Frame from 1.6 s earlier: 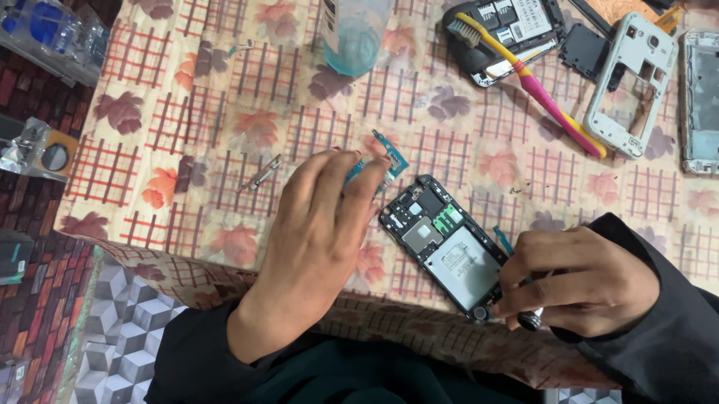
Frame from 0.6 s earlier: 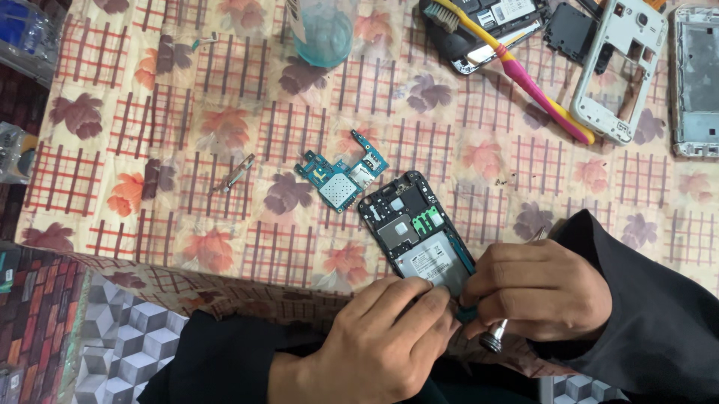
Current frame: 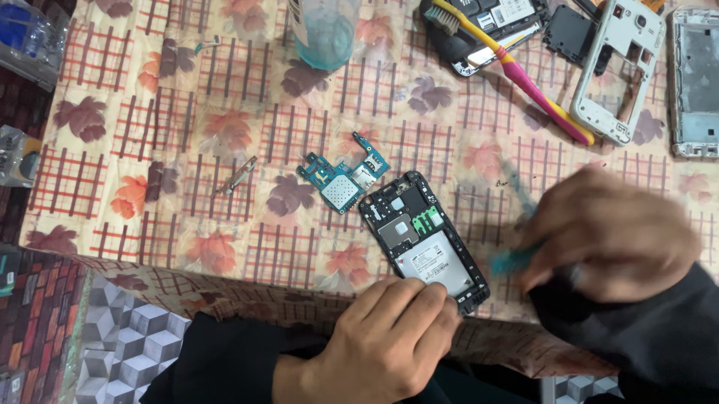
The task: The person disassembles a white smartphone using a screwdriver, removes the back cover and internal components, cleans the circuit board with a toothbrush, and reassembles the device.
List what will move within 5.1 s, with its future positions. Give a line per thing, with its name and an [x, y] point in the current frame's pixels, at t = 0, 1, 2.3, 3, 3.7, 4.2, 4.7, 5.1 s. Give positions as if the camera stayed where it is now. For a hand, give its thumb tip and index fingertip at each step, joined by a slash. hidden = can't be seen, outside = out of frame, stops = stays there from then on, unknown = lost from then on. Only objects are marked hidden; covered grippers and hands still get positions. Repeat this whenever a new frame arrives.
black open phone chassis: [424, 242] [415, 219] [413, 228] stops
blue main circuit board: [344, 176] [344, 176] [382, 216] [388, 219] [401, 222] stops
L-shaped blue sub-board: [517, 247] [554, 138] [587, 165] stops
yellow and pink toothbrush: [511, 68] [511, 68] [537, 66] [463, 288] [447, 285] [442, 293] [462, 310] [473, 305]
left hand: [448, 318]/[446, 302] [342, 291]/[363, 258] [383, 263]/[376, 170] [388, 261]/[388, 174] [393, 261]/[382, 173] stops
right hand: [559, 273]/[532, 269] [575, 145]/[575, 120] [572, 131]/[595, 97] [500, 332]/[500, 315] [479, 323]/[476, 311] [482, 337]/[476, 322] [492, 338]/[488, 322] [499, 342]/[499, 326]

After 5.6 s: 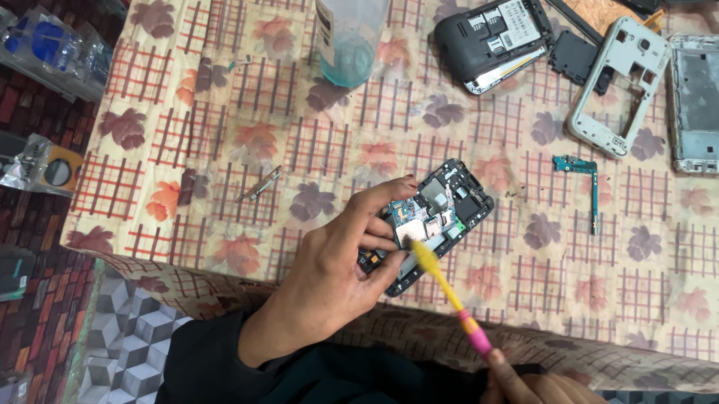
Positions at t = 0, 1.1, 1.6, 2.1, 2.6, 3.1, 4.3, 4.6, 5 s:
blue main circuit board: [418, 220] [415, 225] [414, 227] [500, 319] [476, 264] [462, 270] [466, 279] [460, 277] [458, 286]
yellow and pink toothbrush: [470, 325] [484, 295] [491, 284] [617, 343] [554, 336] [555, 330] [531, 333] [515, 323] [514, 330]
left hand: [405, 265]/[403, 186] [406, 263]/[403, 193] [406, 261]/[401, 196] [481, 365]/[486, 338] [467, 286]/[463, 229] [450, 315]/[445, 254] [444, 293]/[444, 246] [439, 291]/[441, 239] [436, 287]/[443, 233]
right hand: [496, 349]/[495, 342] [512, 342]/[515, 323] [517, 326]/[516, 309] [587, 362]/[593, 340] [574, 369]/[586, 344] [589, 369]/[591, 350] [562, 364]/[558, 348] [557, 369]/[555, 353] [544, 371]/[544, 356]

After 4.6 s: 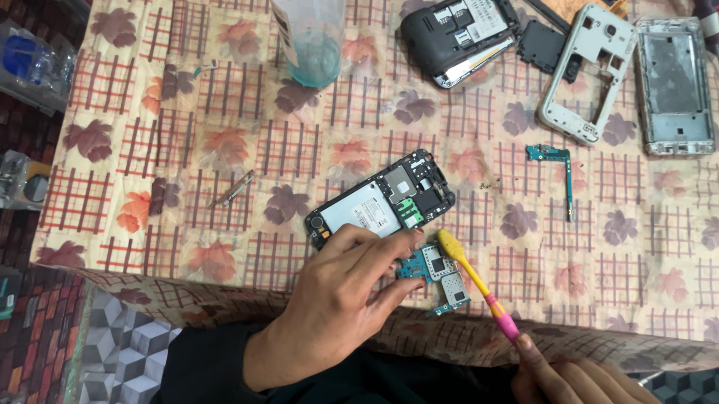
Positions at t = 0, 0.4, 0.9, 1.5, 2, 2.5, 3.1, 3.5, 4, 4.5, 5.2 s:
black open phone chassis: [380, 205] [380, 205] [380, 205] [380, 205] [380, 205] [380, 205] [380, 205] [380, 205] [384, 215] [409, 239] [431, 236]
blue main circuit board: [437, 275] [435, 284] [429, 263] [431, 279] [431, 277] [436, 265] [278, 147] [281, 144] [300, 147] stops
L-shaped blue sub-board: [558, 162] [558, 162] [558, 162] [558, 162] [558, 162] [558, 162] [558, 162] [558, 162] [558, 162] [550, 234] [538, 264]
yellow and pink toothbrush: [501, 315] [500, 323] [500, 328] [505, 332] [518, 326] [664, 264] [643, 180] [636, 178] [636, 185] stops
small metal screwdriver: hidden hidden hidden hidden hidden hidden hidden hidden [599, 292] [592, 342] [613, 366]
left hand: [418, 290]/[416, 237] [414, 285]/[418, 231] [426, 302]/[419, 258] [407, 292]/[420, 270] [403, 293]/[418, 270] [410, 289]/[426, 263] [270, 186]/[263, 148] [285, 192]/[279, 159] [357, 286]/[331, 211] [372, 325]/[365, 279] [408, 294]/[398, 280]
right hand: [545, 358]/[542, 343] [532, 361]/[531, 347] [517, 363]/[521, 354] [542, 359]/[540, 352] [552, 358]/[551, 347] [638, 323]/[666, 298] [648, 243]/[651, 224] [638, 250]/[644, 230] [587, 248]/[595, 220] [547, 321]/[576, 282] [587, 362]/[572, 313]

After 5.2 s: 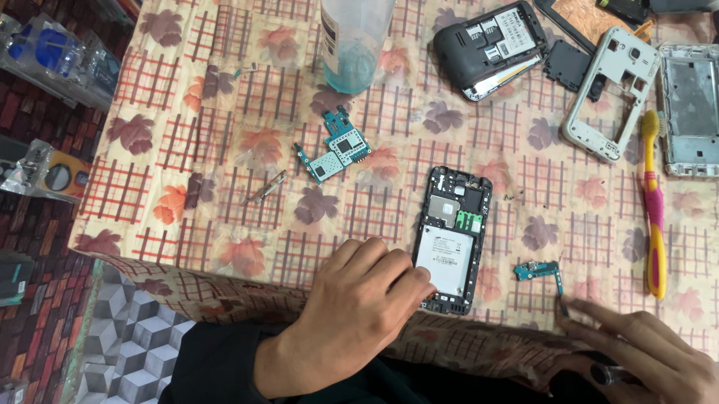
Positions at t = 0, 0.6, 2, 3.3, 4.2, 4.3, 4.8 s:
L-shaped blue sub-board: [547, 273] [503, 323] [443, 302] [464, 295] [470, 288] [470, 288] [472, 281]
small metal screwdriver: [616, 375] [587, 318] [471, 258] [477, 358] [477, 371] [479, 372] [471, 371]
left hand: [428, 295]/[419, 280] [417, 297]/[427, 279] [416, 303]/[427, 279] [412, 306]/[426, 283] stops
right hand: [589, 371]/[576, 322] [556, 292]/[564, 265] [480, 260]/[472, 226] [474, 330]/[462, 307] [455, 310]/[455, 302] [452, 310]/[455, 301] [458, 313]/[454, 300]

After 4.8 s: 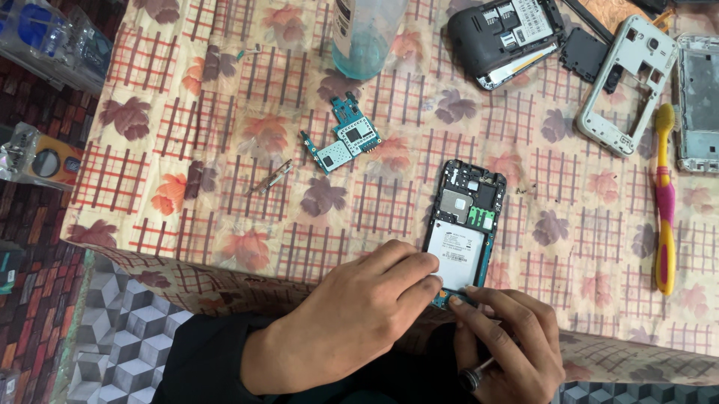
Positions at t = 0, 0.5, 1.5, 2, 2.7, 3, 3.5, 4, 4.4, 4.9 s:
black open phone chassis: [465, 236] [464, 235] [459, 234] [440, 232] [410, 223] [418, 230] [439, 254] [465, 268] stops
blue main circuit board: [345, 138] [345, 138] [345, 138] [345, 138] [360, 149] [365, 166] [414, 219] [462, 231] [460, 234] [459, 238]
L-shaped blue sub-board: [479, 281] [480, 277] [477, 273] [433, 292] [381, 275] [385, 284] [458, 306] [501, 305] stops
small metal screwdriver: [476, 373] [471, 370] [470, 372] [552, 373] [517, 375] [501, 375] [474, 377] [540, 365] stops
left hand: [415, 309]/[431, 280] [429, 312]/[432, 285] [425, 311]/[439, 281] [384, 306]/[399, 276] [333, 206]/[345, 171] [337, 211]/[357, 179] [385, 229]/[394, 213] [447, 258]/[448, 247] [435, 280]/[432, 267] [448, 294]/[442, 229]
right hand: [463, 313]/[461, 300] [464, 321]/[454, 294] [466, 322]/[461, 294] [550, 317]/[549, 305] [420, 323]/[429, 303] [405, 309]/[402, 287] [453, 322]/[452, 301] [520, 333]/[505, 306] [516, 327]/[501, 305] [523, 325]/[506, 305]

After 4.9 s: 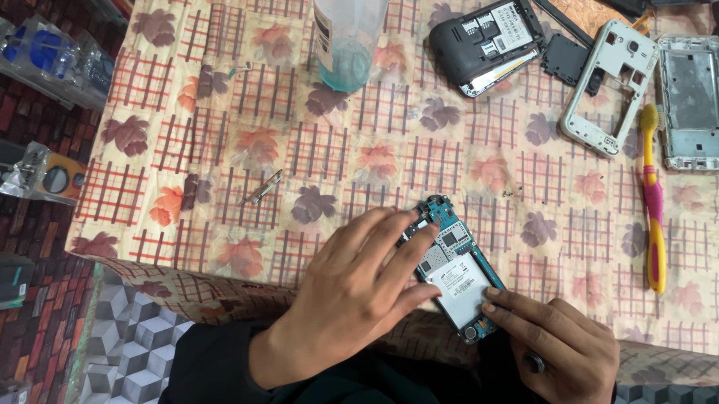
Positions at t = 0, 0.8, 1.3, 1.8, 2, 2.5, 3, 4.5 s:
blue main circuit board: [444, 238] [473, 254] [438, 245] [440, 240] [445, 251] [444, 244] [436, 243] [435, 242]
L-shaped blue sub-board: [491, 303] [488, 282] [486, 266] stops
small metal screwdriver: [535, 362] [511, 366] [447, 335] [442, 333] [455, 338] [457, 347] [447, 336] [433, 336]
left hand: [435, 293]/[426, 230] [439, 293]/[423, 202] [400, 270]/[421, 225] [372, 346]/[382, 315] [362, 379]/[368, 346] outside/[334, 399] [361, 391]/[353, 381] [381, 261]/[385, 233]
right hand: [515, 324]/[496, 303] [470, 283]/[482, 271] [441, 307]/[427, 272] [451, 296]/[433, 265] [459, 300]/[441, 273] [437, 279]/[441, 274] [429, 267]/[432, 268] [436, 280]/[419, 262]

